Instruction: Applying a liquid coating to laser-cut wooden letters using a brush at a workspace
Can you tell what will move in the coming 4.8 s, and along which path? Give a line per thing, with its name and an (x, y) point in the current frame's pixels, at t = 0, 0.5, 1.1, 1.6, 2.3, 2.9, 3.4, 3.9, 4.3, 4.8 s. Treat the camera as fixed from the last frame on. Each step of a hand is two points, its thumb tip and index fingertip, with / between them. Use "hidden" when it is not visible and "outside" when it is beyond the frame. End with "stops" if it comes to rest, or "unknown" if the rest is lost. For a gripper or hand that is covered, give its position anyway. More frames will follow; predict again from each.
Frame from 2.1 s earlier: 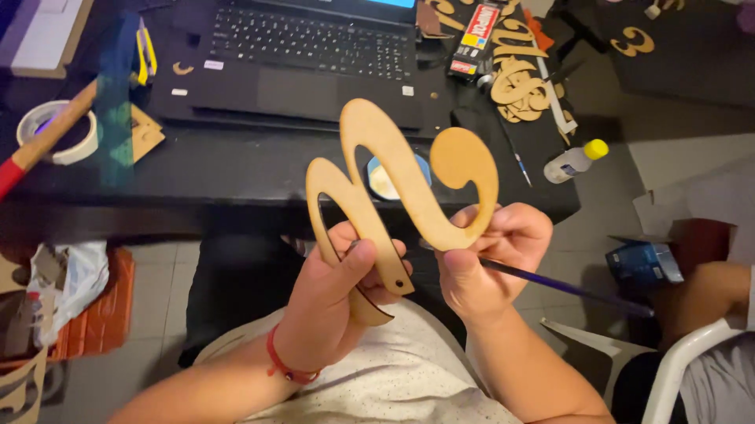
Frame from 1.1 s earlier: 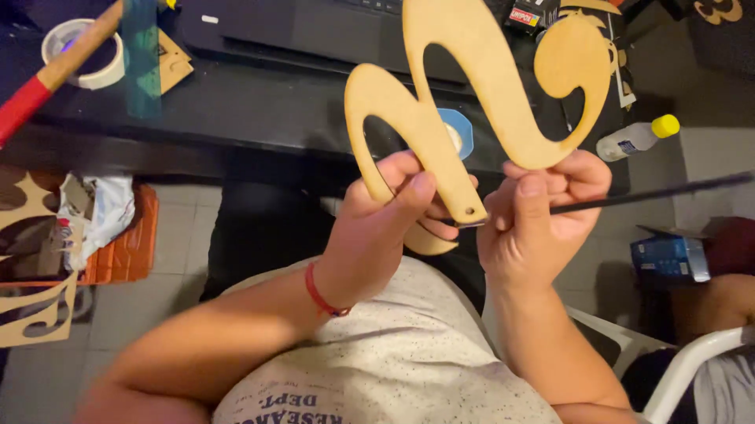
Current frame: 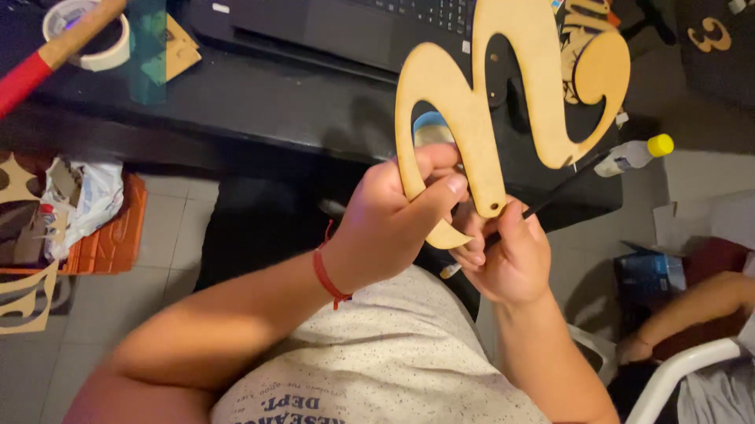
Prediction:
large wooden letter W: (473, 127) (463, 127) (464, 158) (481, 175) (456, 201) (477, 231) (459, 230) (462, 191) (435, 193) (408, 228)
black-handled paintbrush: (537, 207) (553, 258) (571, 247) (517, 247) (434, 309) (439, 309) (435, 305) (494, 250) (536, 215) (487, 230)
left hand: (458, 182)/(483, 174) (452, 174)/(455, 189) (443, 191)/(451, 194) (410, 188)/(442, 182) (500, 212)/(506, 114) (489, 168)/(502, 137) (450, 158)/(488, 160) (435, 184)/(484, 150) (380, 207)/(381, 182) (380, 236)/(395, 248)
right hand: (516, 206)/(475, 249) (466, 245)/(468, 225) (560, 237)/(491, 216) (481, 223)/(459, 259) (427, 249)/(444, 273) (429, 270)/(433, 274) (415, 265)/(442, 279) (466, 240)/(457, 261) (483, 196)/(483, 190) (463, 224)/(454, 224)

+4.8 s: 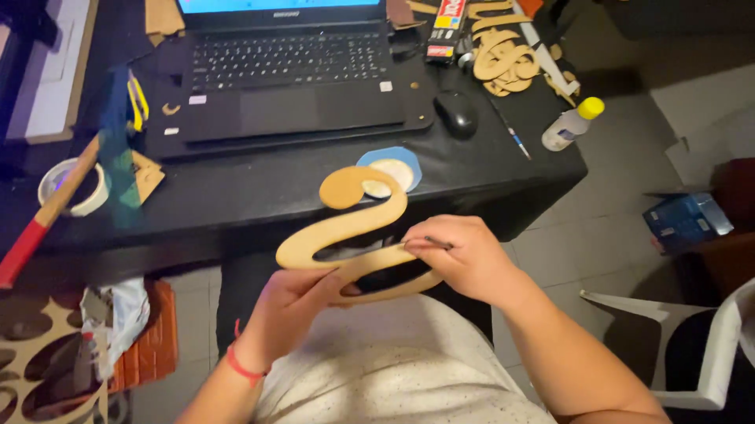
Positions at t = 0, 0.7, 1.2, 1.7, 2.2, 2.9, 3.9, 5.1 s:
large wooden letter W: (363, 264) (217, 230) (233, 211) (343, 140) (292, 150) (232, 180) (313, 117) (250, 267)
black-handled paintbrush: (432, 244) (477, 167) (459, 150) (444, 159) (419, 137) (408, 142) stops
folded brown sandpaper: (401, 12) hidden hidden hidden hidden outside (412, 115) (249, 237)
left hand: (340, 280)/(360, 286) (220, 270)/(238, 256) (240, 250)/(252, 242) (339, 171)/(352, 160) (307, 186)/(310, 177) (251, 206)/(259, 195) (329, 177)/(343, 196) (233, 263)/(238, 255)
right hand: (410, 245)/(403, 247) (489, 182)/(469, 175) (461, 164)/(459, 161) (443, 167)/(441, 167) (416, 145)/(407, 136) (412, 20)/(407, 10) (454, 86)/(460, 94) (261, 230)/(244, 213)

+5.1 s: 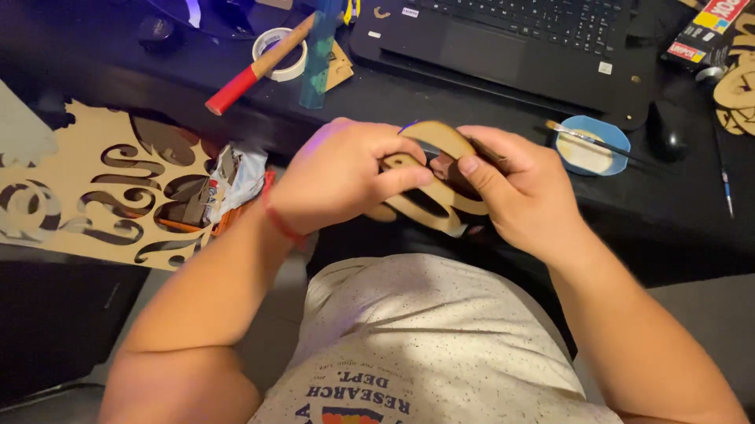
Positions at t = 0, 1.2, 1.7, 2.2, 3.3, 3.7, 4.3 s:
large wooden letter W: (434, 188) hidden (313, 162) (371, 183) (401, 191) (394, 188) (442, 184)
folded brown sandpaper: (481, 159) (396, 127) (453, 108) (467, 153) (479, 130) (559, 177) (562, 208)
left hand: (430, 178)/(426, 172) (294, 175)/(308, 193) (283, 215)/(271, 194) (344, 217)/(337, 193) (386, 219)/(377, 214) (377, 229)/(367, 210) (399, 163)/(401, 167)
right hand: (464, 159)/(450, 137) (290, 188)/(271, 164) (474, 122)/(455, 92) (436, 205)/(436, 179) (464, 187)/(457, 163) (568, 181)/(556, 148) (532, 205)/(532, 194)

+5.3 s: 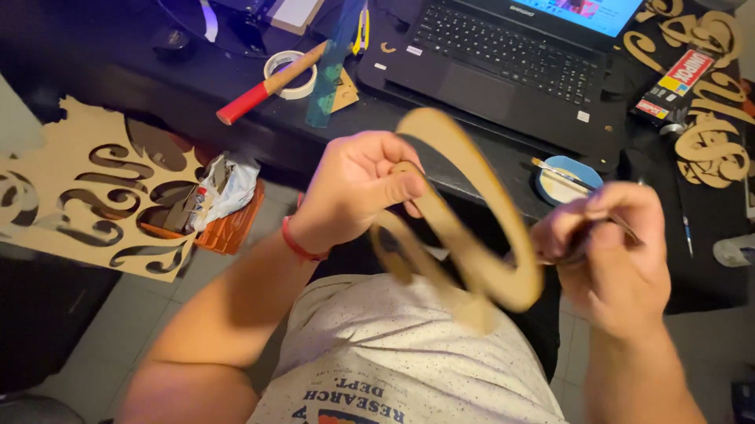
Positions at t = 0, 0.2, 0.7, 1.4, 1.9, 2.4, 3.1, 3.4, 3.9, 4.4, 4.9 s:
large wooden letter W: (446, 230) (456, 252) (465, 250) (438, 201) (499, 168) (525, 165) (561, 281) (583, 268) (568, 340) (598, 324) (439, 139)
folded brown sandpaper: (590, 238) (498, 247) (483, 224) (511, 285) (514, 249) (497, 248) (498, 251) (494, 263) (501, 270) (507, 278) (500, 255)
left hand: (425, 187)/(421, 175) (439, 205)/(422, 174) (459, 211)/(430, 192) (439, 157)/(404, 142) (329, 72)/(354, 73) (432, 199)/(440, 184) (461, 232)/(459, 231) (459, 232)/(458, 227) (473, 273)/(467, 259) (472, 255)/(467, 244) (411, 180)/(407, 204)
right hand: (594, 237)/(575, 217) (502, 254)/(491, 248) (463, 192)/(467, 186) (509, 246)/(501, 240) (527, 216)/(525, 248) (521, 222)/(509, 222) (508, 251)/(501, 233) (487, 268)/(488, 257) (498, 265)/(511, 292) (491, 262)/(507, 262) (527, 229)/(476, 224)

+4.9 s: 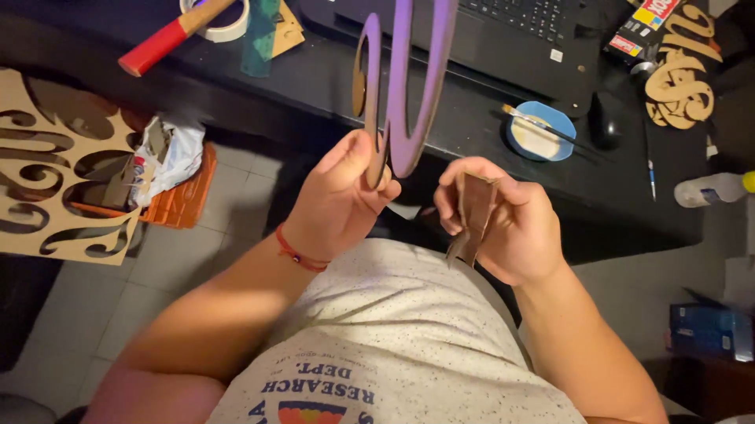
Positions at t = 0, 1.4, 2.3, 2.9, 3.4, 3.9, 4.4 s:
large wooden letter W: (398, 82) (522, 199) (546, 274) (564, 230) (532, 134) (473, 100) (443, 76)
folded brown sandpaper: (472, 218) (484, 187) (474, 243) (483, 226) (462, 251) (472, 195) (466, 213)
left hand: (368, 135)/(365, 164) (426, 210)/(423, 220) (431, 221)/(421, 220) (440, 211)/(431, 210) (415, 179)/(412, 186) (431, 181)/(434, 192) (434, 159)/(438, 169)
right hand: (501, 187)/(444, 183) (467, 198)/(487, 185) (475, 223)/(481, 230) (457, 219)/(475, 206) (453, 219)/(481, 207) (466, 182)/(471, 193) (459, 208)/(463, 219)

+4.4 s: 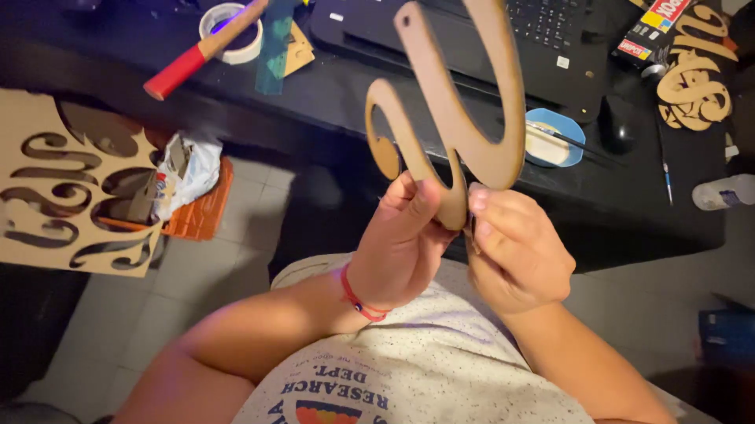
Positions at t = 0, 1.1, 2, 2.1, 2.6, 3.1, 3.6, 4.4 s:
large wooden letter W: (442, 94) (421, 169) (370, 37) (372, 34) (413, 79) (405, 44) (496, 122) (489, 209)
folded brown sandpaper: (471, 224) (465, 194) (463, 201) (478, 201) (491, 178) (520, 177) (487, 245) (561, 233)
left hand: (437, 173)/(441, 182) (459, 182)/(433, 183) (404, 129)/(414, 103) (398, 140)/(412, 136) (450, 165)/(457, 112) (427, 150)/(427, 146) (452, 191)/(436, 191) (421, 225)/(426, 226)
right hand: (464, 219)/(468, 230) (480, 178)/(488, 171) (475, 197)/(473, 187) (494, 195)/(480, 187) (502, 187)/(493, 177) (523, 179)/(515, 182) (471, 221)/(472, 208) (560, 224)/(562, 217)

